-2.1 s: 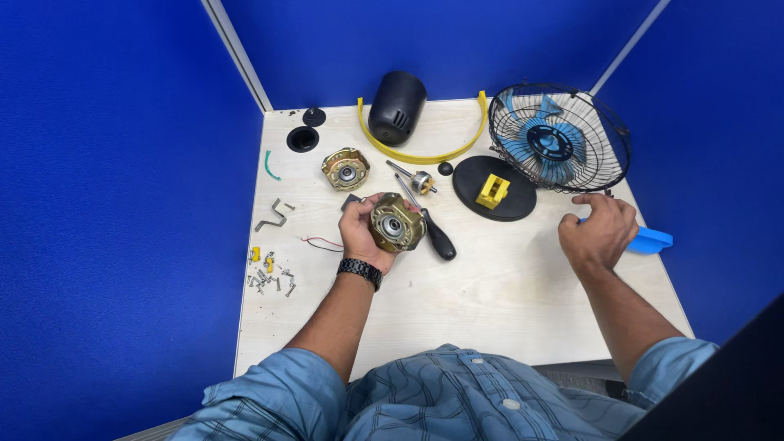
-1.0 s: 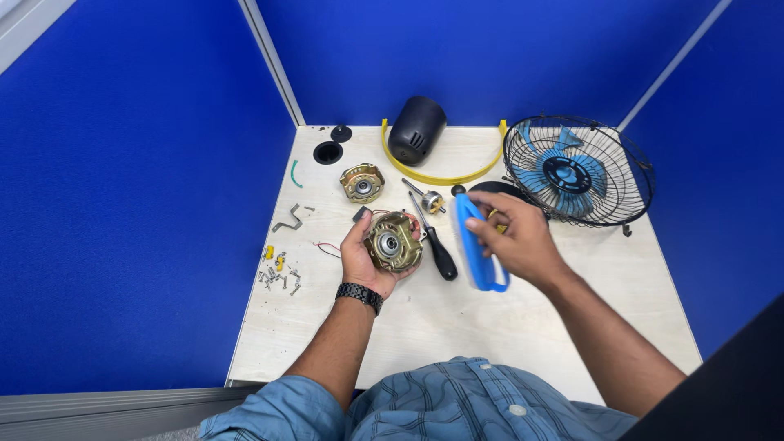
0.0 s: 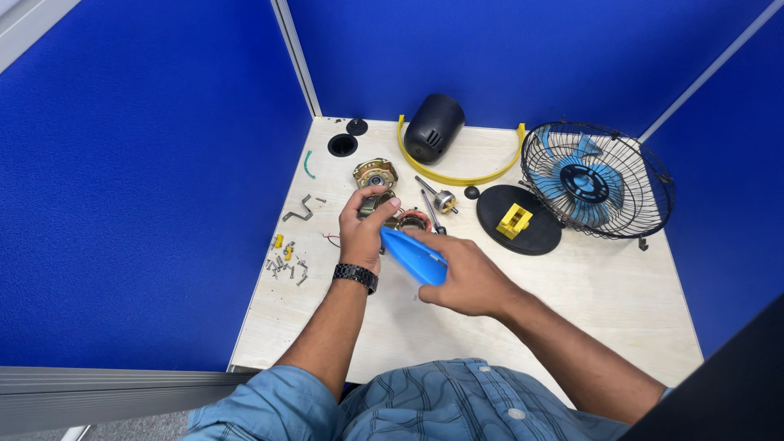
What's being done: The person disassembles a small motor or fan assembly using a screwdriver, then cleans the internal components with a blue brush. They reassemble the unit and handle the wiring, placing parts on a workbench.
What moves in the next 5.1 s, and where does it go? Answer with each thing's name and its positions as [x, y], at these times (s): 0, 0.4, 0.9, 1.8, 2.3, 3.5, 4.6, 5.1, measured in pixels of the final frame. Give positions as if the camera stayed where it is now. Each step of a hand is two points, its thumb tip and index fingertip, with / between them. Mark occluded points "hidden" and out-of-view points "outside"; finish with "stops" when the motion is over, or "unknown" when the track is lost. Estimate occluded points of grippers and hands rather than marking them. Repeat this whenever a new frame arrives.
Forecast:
blue scrub brush: [415, 256] [418, 220] [405, 262] [409, 243] [414, 235] [421, 225] [410, 256] [418, 231]
brass motor end cover: [377, 206] [391, 226] [380, 213] [380, 208] [386, 212] [385, 220] [383, 209] [383, 214]
left hand: [396, 203]/[386, 188] [376, 192]/[383, 182] [366, 191]/[377, 183] [361, 196]/[369, 175] [374, 196]/[388, 180] [383, 190]/[378, 180] [365, 195]/[377, 193] [359, 201]/[374, 183]
right hand: [428, 294]/[407, 231] [425, 260]/[412, 187] [415, 284]/[391, 233] [422, 258]/[396, 227] [417, 253]/[405, 211] [435, 260]/[417, 194] [408, 277]/[400, 226] [425, 264]/[413, 204]

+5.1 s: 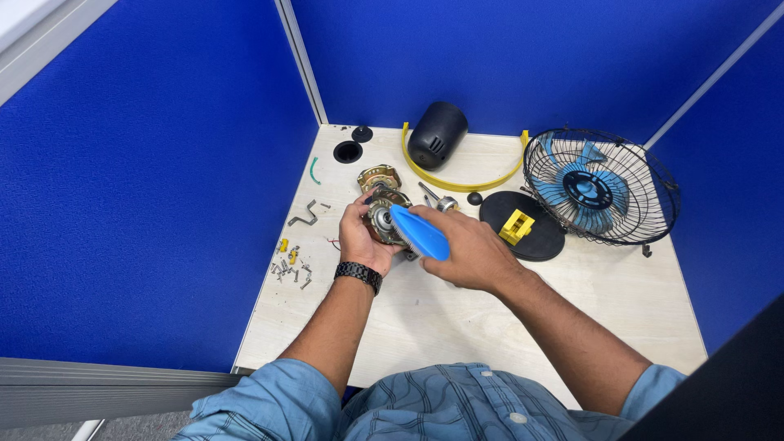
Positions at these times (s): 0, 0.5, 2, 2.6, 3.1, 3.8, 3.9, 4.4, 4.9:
blue scrub brush: [420, 234] [417, 243] [426, 221] [422, 212] [420, 230] [431, 197] [428, 199] [405, 231] [393, 225]
left hand: [362, 205]/[378, 187] [356, 193]/[366, 192] [375, 182]/[392, 178] [374, 189]/[402, 193] [355, 191]/[376, 179] [373, 185]/[402, 187] [377, 187]/[404, 188] [356, 183]/[378, 179] [340, 180]/[372, 175]
right hand: [427, 268]/[416, 208] [412, 264]/[402, 209] [421, 245]/[419, 185] [436, 239]/[409, 188] [419, 251]/[411, 193] [404, 220]/[445, 148] [402, 222]/[441, 151] [396, 257]/[402, 184] [403, 221]/[389, 196]

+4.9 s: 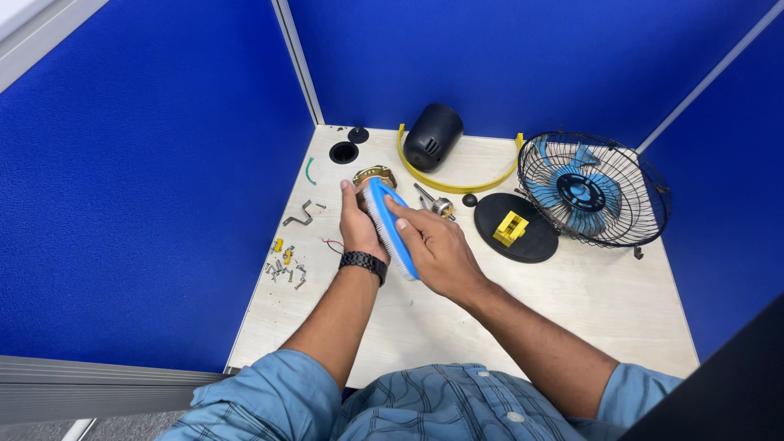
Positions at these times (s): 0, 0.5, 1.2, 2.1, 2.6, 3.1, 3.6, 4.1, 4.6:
blue scrub brush: [392, 227] [416, 211] [411, 214] [403, 218] [418, 198] [397, 234] [397, 232] [412, 206] [425, 203]
brass motor end cover: [370, 216] [400, 229] [394, 231] [378, 218] [399, 220] [362, 191] [377, 208] [392, 226] [396, 225]
left hand: [340, 180]/[372, 176] [369, 197]/[395, 198] [367, 197]/[393, 199] [352, 187]/[379, 184] [377, 190]/[389, 187] [327, 168]/[342, 178] [363, 168]/[368, 189] [380, 181]/[397, 193] [403, 219]/[399, 205]
right hand: [403, 223]/[389, 198] [423, 204]/[435, 210] [401, 222]/[421, 192] [399, 246]/[407, 191] [410, 226]/[422, 171] [399, 269]/[395, 211] [398, 267]/[394, 211] [405, 229]/[412, 176] [420, 225]/[435, 180]

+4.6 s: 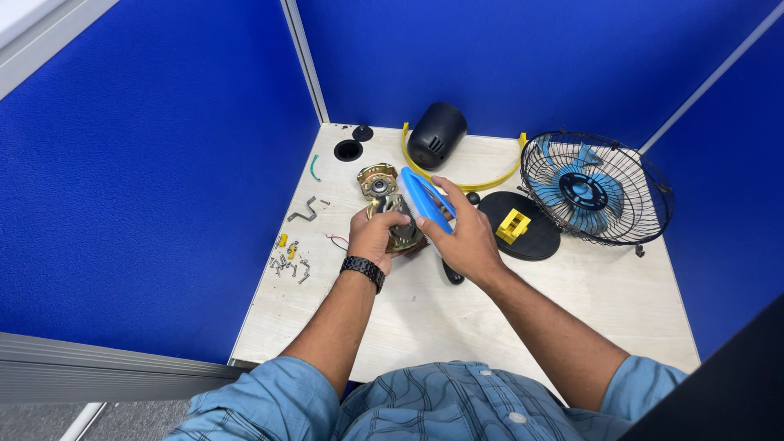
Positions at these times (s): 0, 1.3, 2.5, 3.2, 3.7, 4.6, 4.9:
blue scrub brush: [426, 202] [441, 215] [446, 270] [480, 251] [470, 247] [474, 253] [474, 253]
brass motor end cover: [397, 224] [387, 214] [381, 244] [400, 275] [396, 282] stops
metal rotor with shaft: [446, 205] [446, 205] [446, 205] [446, 205] [446, 205] [443, 191] [392, 222]
left hand: [404, 218]/[400, 204] [382, 218]/[390, 173] [392, 230]/[362, 214] [417, 297]/[402, 253] [408, 283]/[391, 262] [372, 247]/[372, 235] [389, 211]/[401, 212]
right hand: [421, 224]/[436, 178] [433, 228]/[440, 181] [447, 288]/[436, 247] [473, 272]/[490, 240] [468, 264]/[488, 234] [433, 197]/[449, 181] [399, 237]/[397, 217]

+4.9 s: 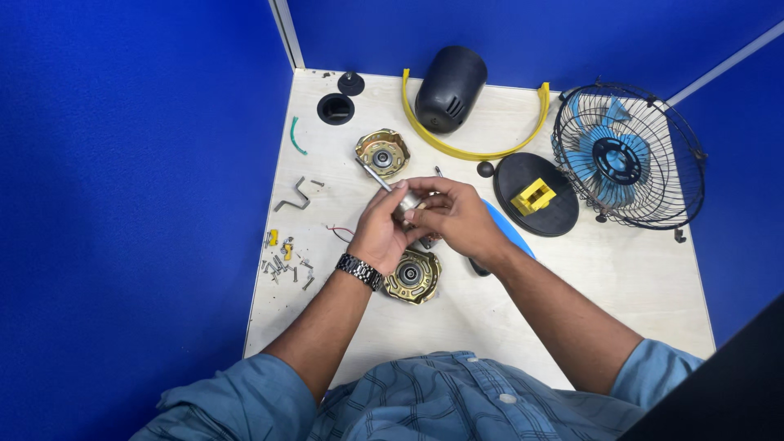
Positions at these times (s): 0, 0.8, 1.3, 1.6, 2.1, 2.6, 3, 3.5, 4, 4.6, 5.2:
blue scrub brush: [507, 229] [503, 226] [508, 233] [508, 234] [512, 232] [424, 198] [384, 225] [367, 225] [366, 217] [380, 204] [413, 171]
brass motor end cover: [410, 274] [410, 274] [396, 251] [404, 259] [386, 251] stops
metal rotor with shaft: [405, 203] [371, 250] [349, 244] [355, 249] [339, 241] [360, 224] [353, 215] [337, 206] [343, 198] [361, 214] [375, 230]
left hand: [398, 185]/[412, 184] [396, 269]/[375, 249] [376, 255]/[359, 239] [380, 259]/[365, 244] [365, 241]/[346, 241] [348, 197]/[363, 200] [333, 171]/[355, 165] [318, 163]/[341, 159] [327, 172]/[349, 169] [321, 159]/[359, 163] [394, 234]/[390, 185]
right hand: [414, 219]/[408, 192] [496, 250]/[506, 204] [492, 264]/[516, 215] [494, 263]/[516, 215] [498, 261]/[520, 215] [421, 237]/[436, 156] [388, 267]/[387, 178] [378, 265]/[372, 175] [381, 259]/[376, 173] [395, 238]/[393, 168] [418, 205]/[428, 141]

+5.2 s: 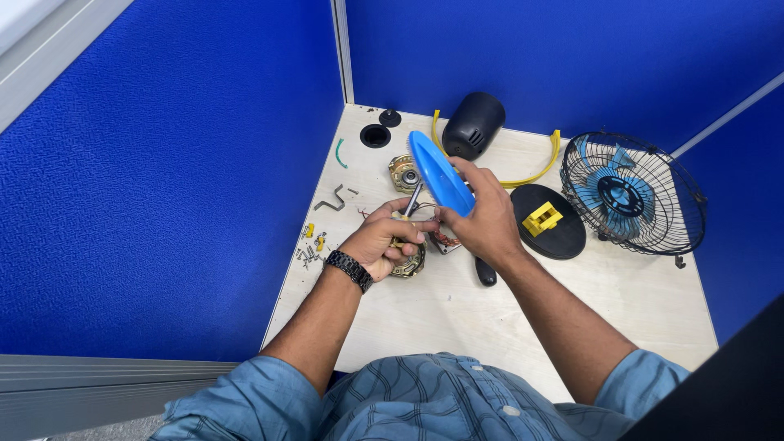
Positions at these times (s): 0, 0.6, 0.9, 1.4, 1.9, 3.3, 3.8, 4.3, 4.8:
blue scrub brush: [440, 175] [436, 207] [496, 191] [516, 207] [520, 213] [497, 218] [456, 198] [454, 200] [483, 213]
brass motor end cover: [407, 257] [407, 257] [407, 257] [407, 257] [407, 257] [407, 257] [407, 257] [407, 257] [419, 215]
brass motor end cover: [407, 174] [407, 174] [407, 174] [407, 174] [407, 174] [413, 176] [393, 177] [374, 271] [417, 255]
metal rotor with shaft: [401, 229] [404, 225] [409, 235] [472, 245] [502, 260] [508, 266] stops
left hand: [416, 236]/[413, 200] [415, 237]/[374, 185] [418, 245]/[420, 224] [473, 250]/[468, 232] [502, 280]/[483, 254] [398, 181]/[390, 188] [376, 176]/[396, 152] [372, 245]/[372, 240] [418, 238]/[409, 219]
right hand: [438, 213]/[452, 160] [458, 198]/[431, 206] [511, 195]/[501, 184] [517, 218]/[515, 209] [520, 224]/[520, 215] [497, 230]/[499, 218] [455, 227]/[464, 190] [456, 232]/[465, 193] [481, 233]/[492, 210]

